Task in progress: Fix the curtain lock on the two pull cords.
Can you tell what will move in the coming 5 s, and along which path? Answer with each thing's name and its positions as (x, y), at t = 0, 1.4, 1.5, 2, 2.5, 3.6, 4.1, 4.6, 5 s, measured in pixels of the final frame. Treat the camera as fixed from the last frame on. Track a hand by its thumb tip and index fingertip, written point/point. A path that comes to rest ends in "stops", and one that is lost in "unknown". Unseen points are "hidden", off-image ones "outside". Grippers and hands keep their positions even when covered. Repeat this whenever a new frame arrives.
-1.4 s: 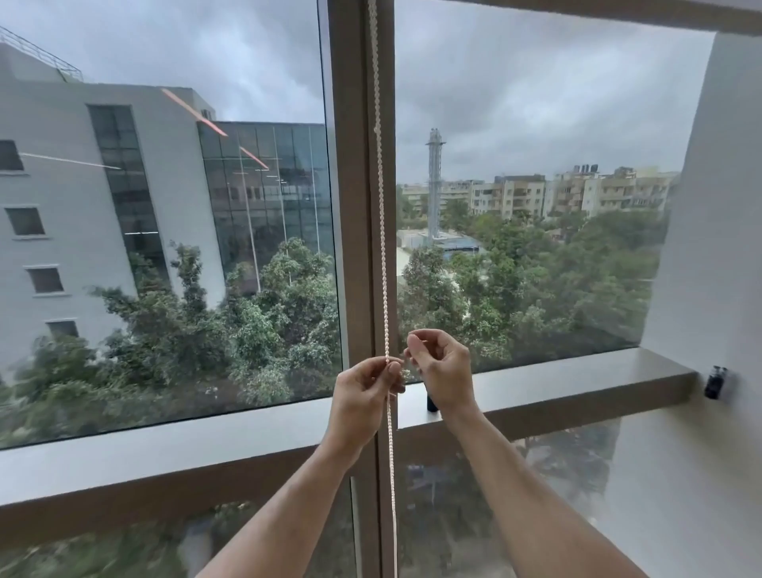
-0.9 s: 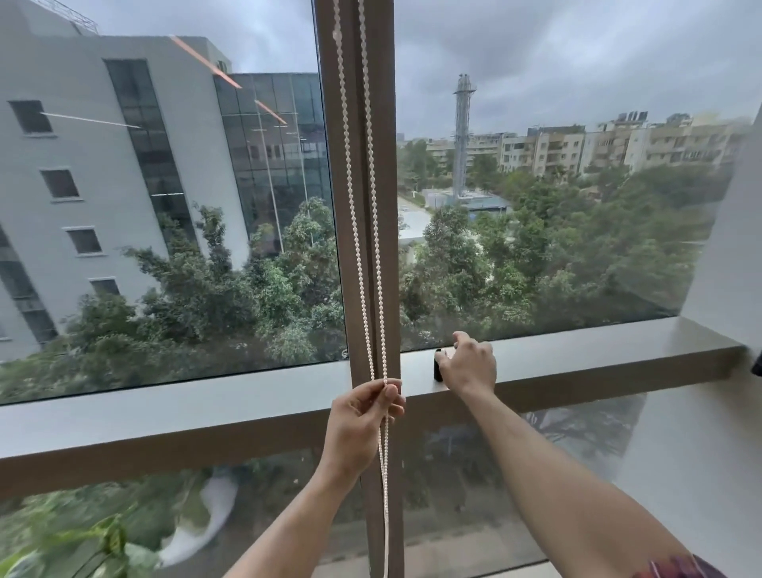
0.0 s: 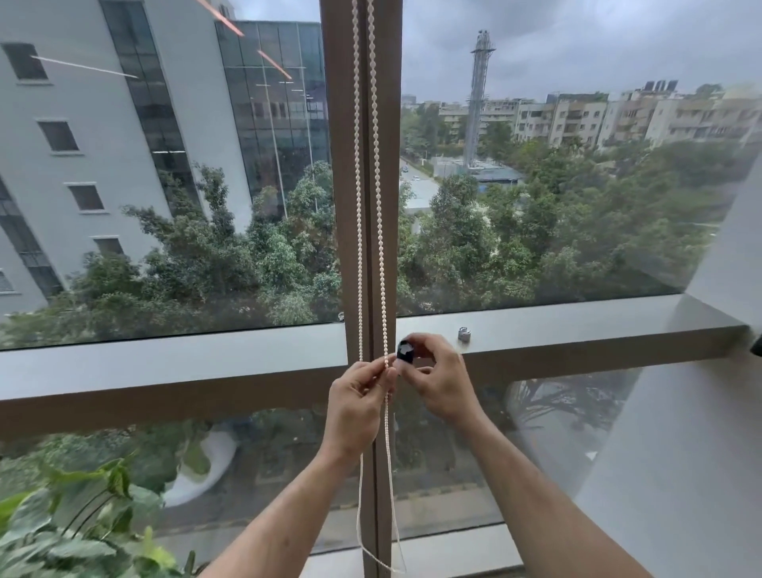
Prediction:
white beaded pull cord loop: (383, 298) (376, 323) (375, 323) (337, 334) (335, 330) (340, 313) (331, 316) (334, 323) (321, 321)
black curtain lock body: (406, 352) (356, 397) (353, 398) (332, 402) (323, 409) (309, 391) (317, 403) stops
left hand: (395, 370)/(401, 355) (345, 404)/(342, 382) (338, 404)/(338, 380) (332, 412)/(313, 379) (324, 406)/(310, 376) (307, 394)/(313, 369) (315, 420)/(329, 376) (327, 412)/(333, 374) (326, 421)/(327, 377)
right hand: (394, 362)/(402, 341) (342, 406)/(341, 380) (339, 406)/(337, 379) (328, 408)/(339, 393) (326, 417)/(314, 359) (307, 402)/(313, 358) (318, 419)/(319, 367) (326, 421)/(333, 362) (323, 424)/(334, 365)

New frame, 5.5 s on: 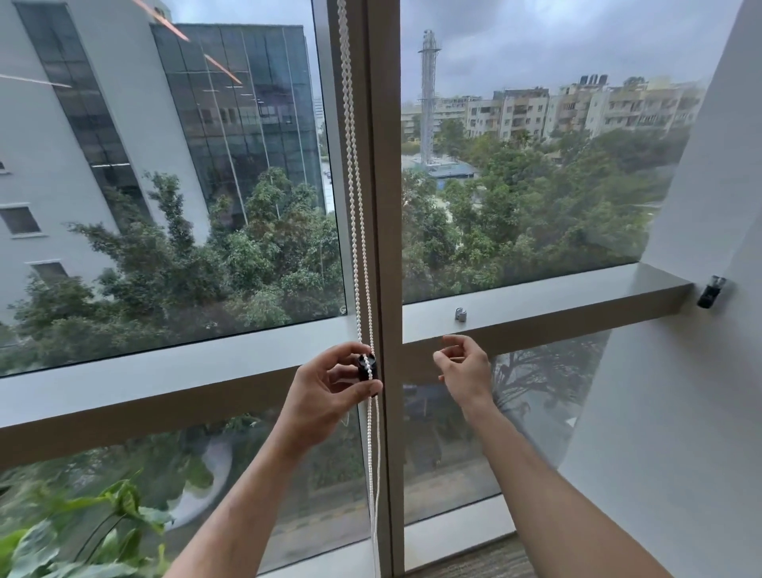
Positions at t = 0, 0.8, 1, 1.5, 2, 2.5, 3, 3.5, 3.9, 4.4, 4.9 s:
white beaded pull cord loop: (358, 298) (359, 283) (362, 285) (376, 284) (360, 299) (358, 306) (347, 309) (347, 306) (348, 304) (348, 297) (345, 296)
black curtain lock body: (368, 367) (375, 350) (376, 350) (380, 348) (370, 353) (367, 361) (358, 367) stops
silver curtain lock cap: (460, 315) (461, 310) (462, 312) (415, 312) (397, 335) (391, 345) (360, 357) (347, 358) (345, 355) (342, 348) (337, 344)
left hand: (382, 389)/(375, 351) (389, 368)/(378, 335) (392, 368)/(380, 334) (396, 367)/(386, 330) (386, 371)/(374, 334) (385, 378)/(372, 338) (377, 384)/(364, 342) (371, 380)/(364, 343) (373, 376)/(366, 342) (368, 368)/(365, 340) (361, 367)/(362, 343)
right hand: (438, 353)/(442, 341) (453, 317)/(458, 311) (452, 318)/(458, 313) (397, 327)/(400, 310) (389, 348)/(382, 316) (385, 351)/(379, 323) (375, 355)/(358, 314) (372, 345)/(357, 334) (366, 339)/(352, 332) (371, 360)/(344, 323) (356, 396)/(339, 320)

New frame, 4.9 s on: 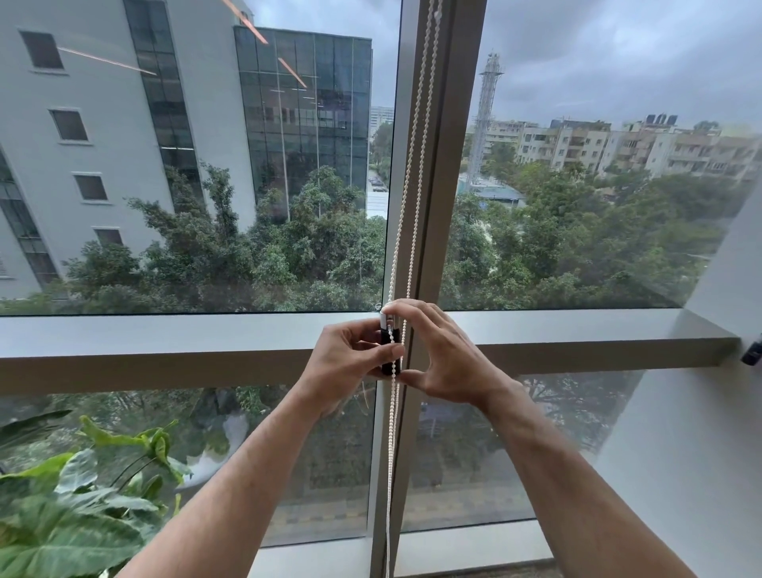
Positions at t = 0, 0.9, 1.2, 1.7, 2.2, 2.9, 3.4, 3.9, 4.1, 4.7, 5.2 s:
white beaded pull cord loop: (393, 286) (393, 288) (396, 289) (397, 292) (396, 296) (394, 299) (402, 312) (409, 333) (407, 338) (395, 367) (391, 389)
black curtain lock body: (391, 352) (389, 354) (392, 357) (394, 358) (393, 363) (391, 371) (394, 389) (401, 398) (415, 402) (406, 453) (407, 514)
silver curtain lock cap: (388, 321) (389, 322) (392, 325) (392, 327) (392, 333) (390, 342) (397, 360) (402, 378) (392, 390) (384, 443) (384, 505)
left hand: (399, 350)/(401, 331) (399, 353)/(401, 332) (398, 357)/(403, 333) (401, 358)/(405, 336) (398, 363)/(401, 334) (398, 370)/(401, 337) (403, 385)/(391, 344) (399, 400)/(394, 387) (388, 403)/(383, 398) (386, 427)/(387, 425) (389, 447)/(388, 445)
right hand: (389, 377)/(385, 306) (395, 377)/(386, 309) (394, 377)/(390, 313) (396, 380)/(392, 316) (394, 383)/(389, 320) (392, 389)/(387, 328) (389, 377)/(394, 349) (390, 395)/(398, 372) (389, 404)/(394, 383) (380, 458)/(383, 438) (383, 522)/(387, 501)

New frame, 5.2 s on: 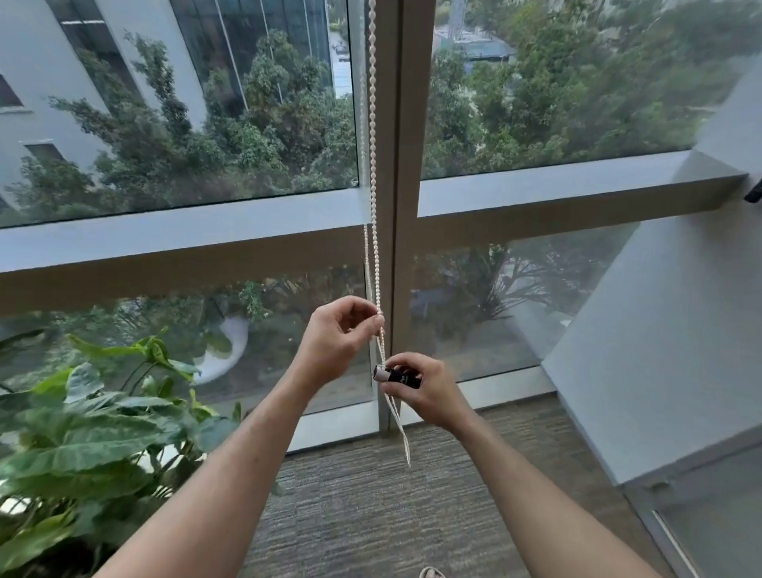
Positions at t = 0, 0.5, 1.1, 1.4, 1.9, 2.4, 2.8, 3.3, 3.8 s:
white beaded pull cord loop: (376, 262) (389, 305) (385, 354) (391, 368) (384, 382) (387, 389) (389, 391) (385, 373) (390, 310)
black curtain lock body: (405, 378) (404, 407) (407, 435) (412, 446) (399, 461) (391, 461) stops
silver curtain lock cap: (381, 373) (385, 402) (392, 430) (402, 441) (394, 455) (389, 457) stops
left hand: (380, 320)/(379, 318) (392, 354)/(392, 346) (391, 399)/(392, 392) (396, 407)/(395, 403) (389, 404)/(388, 399) (390, 415)/(389, 410) (390, 428)/(395, 423) (393, 412)/(394, 407) (395, 347)/(395, 343)
right hand: (382, 387)/(384, 370) (384, 414)/(389, 400) (392, 441)/(394, 427) (398, 449)/(401, 438) (391, 463)/(396, 456) (383, 467)/(387, 461) (381, 463)/(387, 458) (379, 442)/(381, 428) (383, 367)/(387, 359)

